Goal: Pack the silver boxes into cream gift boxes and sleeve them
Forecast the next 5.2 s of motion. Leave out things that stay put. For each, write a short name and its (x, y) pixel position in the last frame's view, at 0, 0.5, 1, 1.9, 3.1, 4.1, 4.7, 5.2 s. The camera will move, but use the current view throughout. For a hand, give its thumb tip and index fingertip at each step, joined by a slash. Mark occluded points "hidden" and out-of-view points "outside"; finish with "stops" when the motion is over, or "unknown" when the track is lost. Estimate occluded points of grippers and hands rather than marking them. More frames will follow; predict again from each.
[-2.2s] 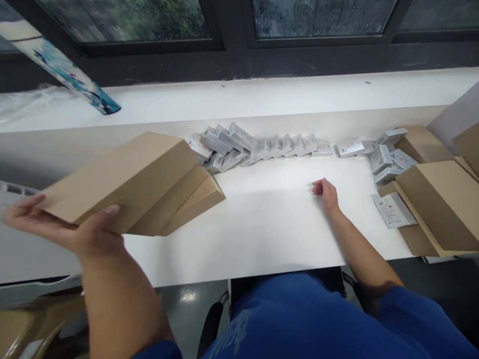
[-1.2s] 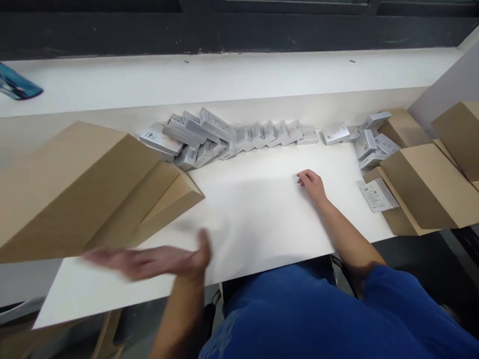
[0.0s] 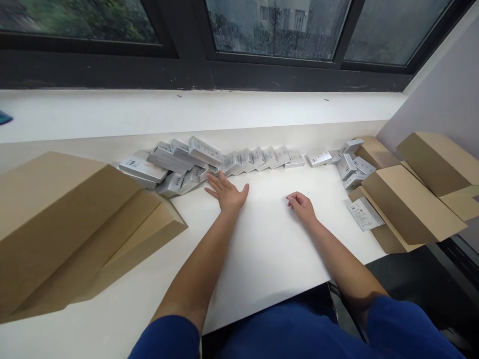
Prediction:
pair of silver boxes: (233, 164) (233, 164) (250, 186) (261, 163) (288, 220) (284, 214) (288, 203) (282, 202)
left hand: (247, 185)/(219, 172) (243, 183)/(226, 171) (251, 188)/(242, 173) (263, 171)/(250, 153) (274, 207)/(266, 183) (277, 206)/(265, 190) (277, 205)/(266, 188) (277, 198)/(267, 187)
right hand: (288, 198)/(287, 201) (290, 196)/(288, 199) (290, 196)/(289, 199) (290, 193)/(288, 197) (284, 200)/(289, 190) (276, 204)/(281, 204) (278, 194)/(283, 195) unknown

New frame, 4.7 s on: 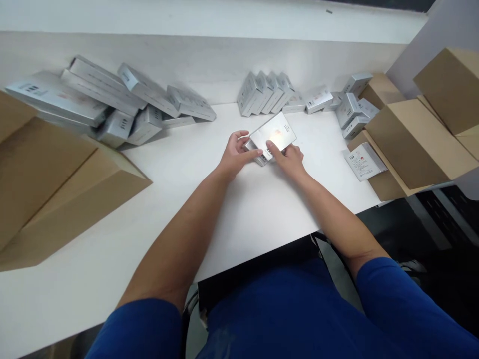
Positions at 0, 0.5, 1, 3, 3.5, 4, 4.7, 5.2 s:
pair of silver boxes: (272, 136) (265, 134) (262, 141) (265, 142) (254, 134) (238, 127) stops
cream gift box with hinged lid: (419, 142) (419, 142) (419, 142) (408, 141) (305, 187) (275, 172) (298, 178) (293, 192)
left hand: (262, 153)/(247, 135) (261, 144)/(249, 134) (258, 153)/(250, 134) (275, 163)/(263, 141) (259, 147)/(246, 128) (262, 155)/(246, 121) (285, 166)/(260, 153) (228, 98)/(273, 90)

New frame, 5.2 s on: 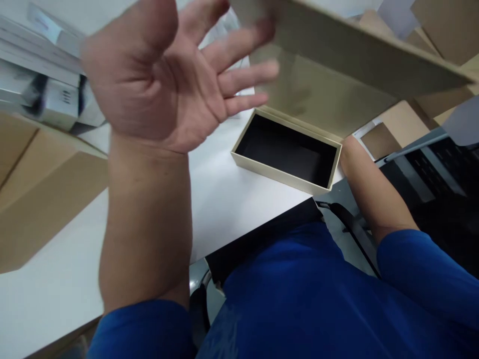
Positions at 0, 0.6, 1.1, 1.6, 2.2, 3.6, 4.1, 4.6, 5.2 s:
pair of silver boxes: (213, 86) (213, 86) (213, 86) (211, 84) (212, 80) hidden hidden hidden (217, 105)
cream gift box with hinged lid: (288, 148) (285, 149) (285, 150) (284, 151) (277, 149) stops
left hand: (182, 6)/(245, 3) (240, 121)/(212, 85) (239, 111)/(201, 76) (238, 104)/(216, 89) (221, 96)/(201, 83) unknown

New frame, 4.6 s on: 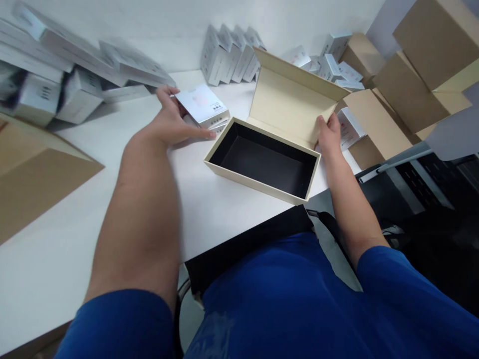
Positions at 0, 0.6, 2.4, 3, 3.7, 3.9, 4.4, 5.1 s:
pair of silver boxes: hidden (205, 111) (252, 156) (249, 155) (275, 168) (266, 165) (261, 173) (254, 187)
cream gift box with hinged lid: (266, 154) (266, 154) hidden (269, 157) (261, 151) (265, 151) (262, 159) (248, 170)

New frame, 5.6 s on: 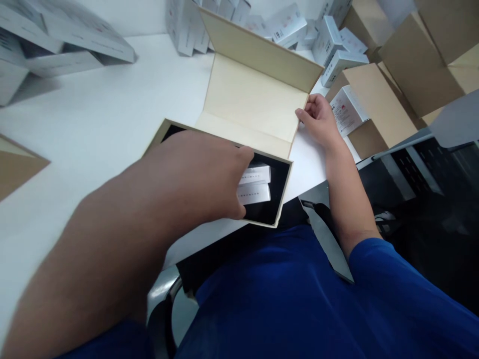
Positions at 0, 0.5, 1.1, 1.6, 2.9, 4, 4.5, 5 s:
pair of silver boxes: (251, 184) (237, 171) (241, 179) (198, 172) (157, 169) (173, 176) stops
cream gift box with hinged lid: (232, 160) (231, 159) (222, 156) (221, 160) (216, 159) (218, 165) stops
silver box: (348, 110) (348, 110) (348, 110) (348, 110) (348, 110) (316, 119) (317, 118) (303, 115)
left hand: (229, 198)/(230, 181) (218, 190)/(220, 192) (251, 193)/(252, 155) (257, 195)/(258, 175) (231, 167)/(234, 162) unknown
right hand: (294, 109)/(301, 105) (292, 108)/(305, 105) (291, 108)/(306, 105) (290, 111)/(306, 104) (271, 142)/(274, 124) (317, 125)/(333, 108) (319, 139)/(321, 110) (303, 132)/(305, 106)

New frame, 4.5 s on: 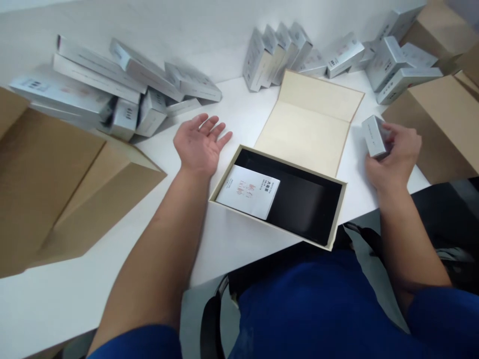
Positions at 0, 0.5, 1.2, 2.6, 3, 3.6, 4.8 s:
silver box: (375, 137) (363, 137) (367, 141) (331, 190) (309, 208) (300, 204) (298, 208)
silver box: (256, 60) (256, 60) (257, 55) (283, 234) (270, 215) (275, 229) (297, 223)
left hand: (201, 115)/(209, 117) (276, 89)/(253, 71) (264, 79)/(260, 52) (327, 191)/(317, 172) (307, 176)/(301, 170) (313, 188)/(306, 172) (304, 209)/(316, 168)
right hand: (373, 158)/(379, 129) (358, 152)/(365, 127) (362, 153)/(372, 131) (327, 174)/(324, 151) (322, 191)/(296, 179) (313, 174)/(279, 149) (316, 199)/(306, 201)

